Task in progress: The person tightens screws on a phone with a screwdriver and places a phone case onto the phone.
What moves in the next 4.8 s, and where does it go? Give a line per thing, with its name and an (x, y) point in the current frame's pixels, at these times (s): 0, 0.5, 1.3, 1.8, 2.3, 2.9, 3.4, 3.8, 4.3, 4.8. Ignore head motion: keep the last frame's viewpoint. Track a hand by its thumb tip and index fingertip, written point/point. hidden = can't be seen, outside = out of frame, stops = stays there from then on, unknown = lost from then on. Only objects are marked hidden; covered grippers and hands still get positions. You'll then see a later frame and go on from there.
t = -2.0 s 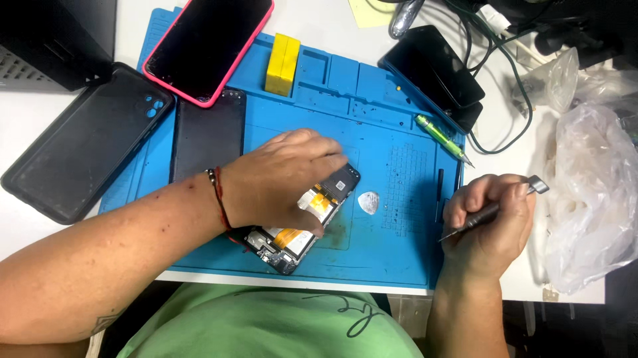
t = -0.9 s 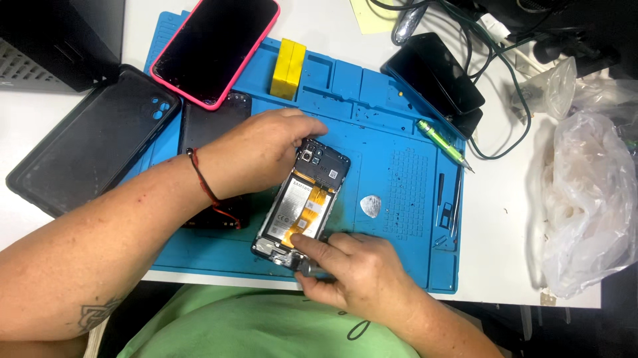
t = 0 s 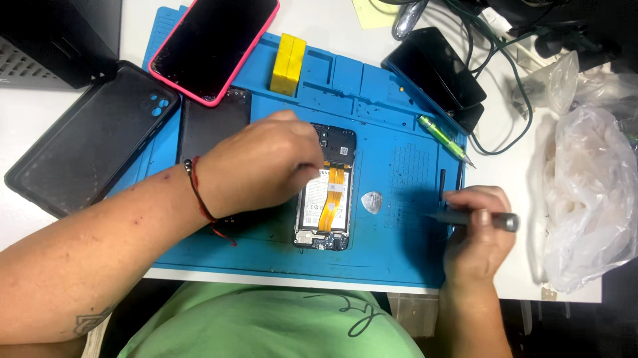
silver precision screwdriver: (469, 218) (448, 219) (477, 209) (366, 250) (359, 257) (401, 237) (394, 239) (389, 239) (356, 245) (360, 245)
black phone back cover: (212, 144) (212, 144) (212, 144) (212, 150) (201, 137) (199, 138) (190, 156) stops
small black speaker cover plate: hidden hidden hidden (249, 151) (249, 151) (256, 149) (306, 201) (339, 231) (323, 238) (321, 238)
left hand: (310, 169)/(310, 176) (306, 252)/(328, 224) (144, 70)/(158, 50) (221, 233)/(224, 217) (231, 203)/(231, 170) (228, 179)/(242, 176) (266, 196)/(278, 172) (302, 225)/(320, 214) (302, 230)/(311, 223) (298, 242)/(310, 227)
right hand: (484, 212)/(451, 202) (440, 210)/(420, 211) (467, 201)/(456, 198) (334, 267)/(340, 225) (333, 253)/(336, 227) (376, 220)/(382, 212) (364, 227)/(374, 204) (358, 236)/(361, 219) (344, 248)/(335, 230) (340, 251)/(337, 230)

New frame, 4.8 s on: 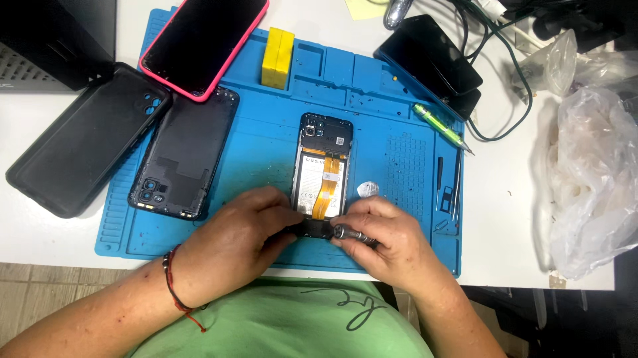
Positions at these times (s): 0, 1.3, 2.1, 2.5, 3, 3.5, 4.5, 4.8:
silver precision screwdriver: (355, 235) (361, 249) (435, 230) (356, 268) (350, 255) (351, 254) (366, 246) (372, 242)
left hand: (294, 233)/(306, 218) (296, 231)/(307, 227) (289, 224)/(306, 216) (281, 226)/(299, 216) (277, 222)/(294, 217) (277, 221)/(297, 218) (295, 230)/(298, 225) (288, 230)/(287, 229)
right hand: (336, 241)/(332, 221) (343, 250)/(339, 223) (439, 220)/(405, 203) (345, 277)/(345, 259) (343, 264)/(340, 239) (343, 263)/(340, 237) (360, 254)/(359, 232) (365, 249)/(363, 225)

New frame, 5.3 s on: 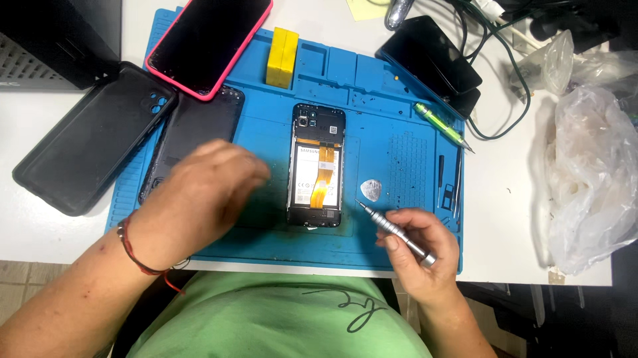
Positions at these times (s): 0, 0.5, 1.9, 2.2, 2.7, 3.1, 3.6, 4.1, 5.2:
silver precision screwdriver: (397, 232) (400, 231) (383, 225) (370, 234) (390, 230) (398, 216) (375, 220) (391, 211) (375, 220)
left hand: (253, 182)/(263, 180) (324, 247)/(330, 223) (300, 225)/(277, 212) (291, 224)/(281, 211) (278, 216)/(281, 208) (264, 212)/(264, 191) (306, 229)/(316, 210) (324, 225)/(330, 221) (311, 244)/(337, 219)
right hand: (388, 240)/(393, 219) (391, 237)/(394, 223) (380, 234)/(380, 215) (362, 245)/(362, 226) (382, 240)/(383, 222) (395, 230)/(393, 206) (367, 234)/(364, 209) (397, 221)/(389, 200) (377, 223)/(369, 208)

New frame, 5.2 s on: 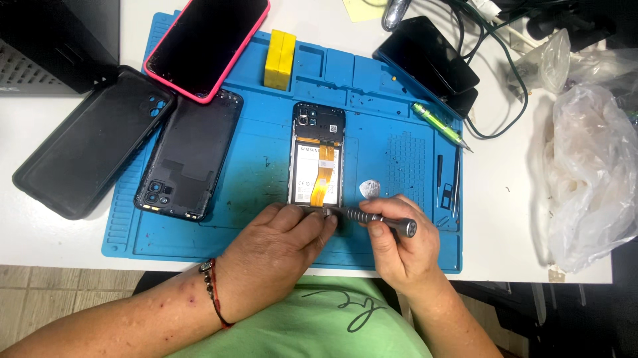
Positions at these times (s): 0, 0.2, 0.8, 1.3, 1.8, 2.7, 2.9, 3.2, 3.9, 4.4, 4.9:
silver precision screwdriver: (373, 219) (367, 220) (375, 217) (374, 218) (388, 220) (392, 218) (389, 217) (392, 218) (391, 222) (375, 105) (325, 82)
right hand: (375, 222)/(367, 207) (368, 223)/(361, 207) (377, 220)/(369, 207) (374, 221)/(368, 209) (389, 220)/(383, 209) (396, 219)/(389, 207) (393, 217)/(385, 207) (396, 218)/(387, 208) (395, 221)/(386, 212) (374, 109)/(372, 88) (324, 80)/(317, 73)

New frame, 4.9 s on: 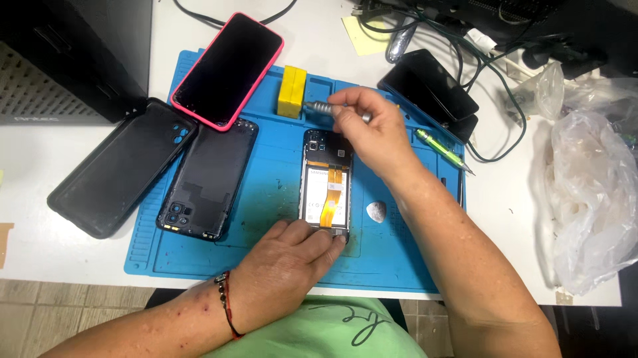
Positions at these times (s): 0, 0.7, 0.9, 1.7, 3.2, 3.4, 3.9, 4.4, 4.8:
silver precision screwdriver: (335, 110) (420, 178) (403, 217) (403, 223) (398, 224) (397, 227) (394, 241) (390, 249) (391, 252)
left hand: (320, 258)/(343, 237) (317, 257)/(343, 236) (319, 259)/(344, 236) (336, 255)/(339, 233) (345, 245)/(346, 228) (346, 241)/(347, 233) (340, 239)/(331, 238) stops
right hand: (334, 108)/(328, 102) (433, 167)/(416, 168) (411, 212)/(402, 207) (414, 219)/(403, 213) (411, 218)/(399, 216) (407, 220)/(396, 217) (400, 241)/(392, 232) (393, 250)/(387, 240) (394, 253)/(388, 243)

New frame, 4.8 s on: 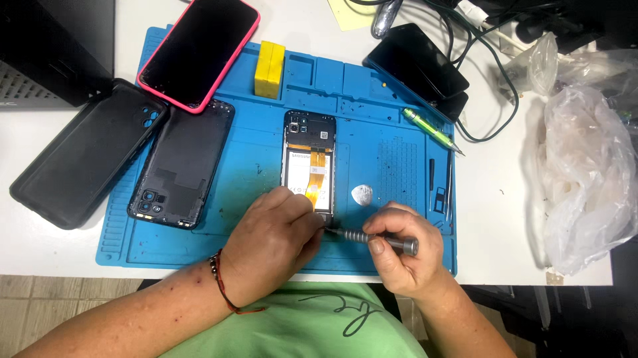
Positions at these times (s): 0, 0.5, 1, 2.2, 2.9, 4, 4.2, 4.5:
silver precision screwdriver: (373, 239) (376, 236) (379, 225) (365, 214) (361, 208) (365, 204) (374, 198) (393, 207)
left hand: (320, 227)/(313, 225) (325, 233)/(322, 220) (324, 228)/(319, 229) (332, 225)/(340, 217) (343, 217)/(353, 220) (334, 214)/(347, 218) (319, 208)/(344, 199) (312, 205)/(328, 208)
right hand: (375, 239)/(370, 229) (379, 238)/(377, 230) (382, 224)/(379, 217) (333, 211)/(358, 213) (347, 218)/(351, 209) (342, 213)/(348, 200) (345, 209)/(360, 195) (382, 203)/(389, 196)

